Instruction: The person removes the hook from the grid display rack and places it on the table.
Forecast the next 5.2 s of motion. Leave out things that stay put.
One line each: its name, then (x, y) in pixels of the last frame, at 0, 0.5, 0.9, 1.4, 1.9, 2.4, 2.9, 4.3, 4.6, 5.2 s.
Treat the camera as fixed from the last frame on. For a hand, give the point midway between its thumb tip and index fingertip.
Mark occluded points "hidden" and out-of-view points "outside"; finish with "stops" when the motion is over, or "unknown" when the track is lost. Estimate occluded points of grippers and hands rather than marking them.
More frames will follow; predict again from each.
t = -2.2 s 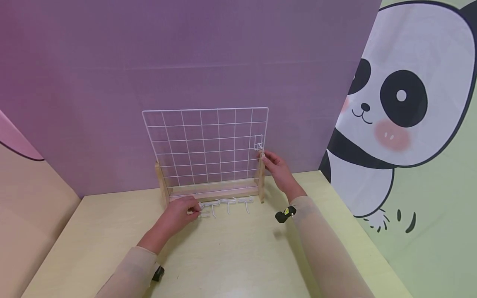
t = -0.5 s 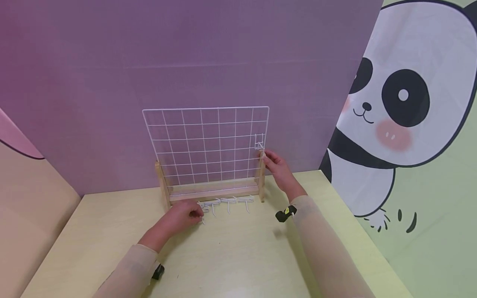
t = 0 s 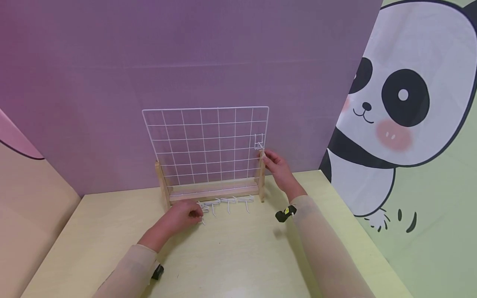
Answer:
white wire hook: (259, 143) (259, 143) (259, 143) (259, 143) (259, 143) (258, 142) (257, 142) (252, 143) (249, 148) (243, 154)
left hand: (196, 216) (201, 209) (217, 190) (234, 165) (251, 151) (256, 148) (254, 146) (246, 148) (243, 154) (236, 160)

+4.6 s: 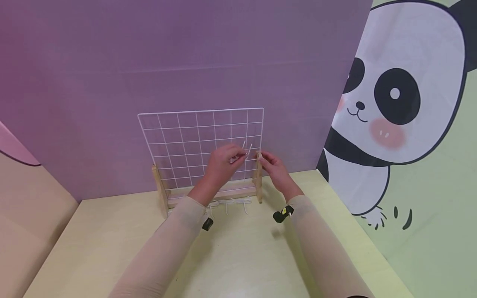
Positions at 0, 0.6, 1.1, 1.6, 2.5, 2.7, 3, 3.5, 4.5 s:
white wire hook: (246, 149) (240, 155) (237, 162) (235, 169) (227, 182) (227, 185) (230, 190) (231, 197) (234, 204)
left hand: (240, 155) (233, 161) (229, 167) (227, 172) (221, 184) (221, 187) (223, 190) (224, 195) (227, 202)

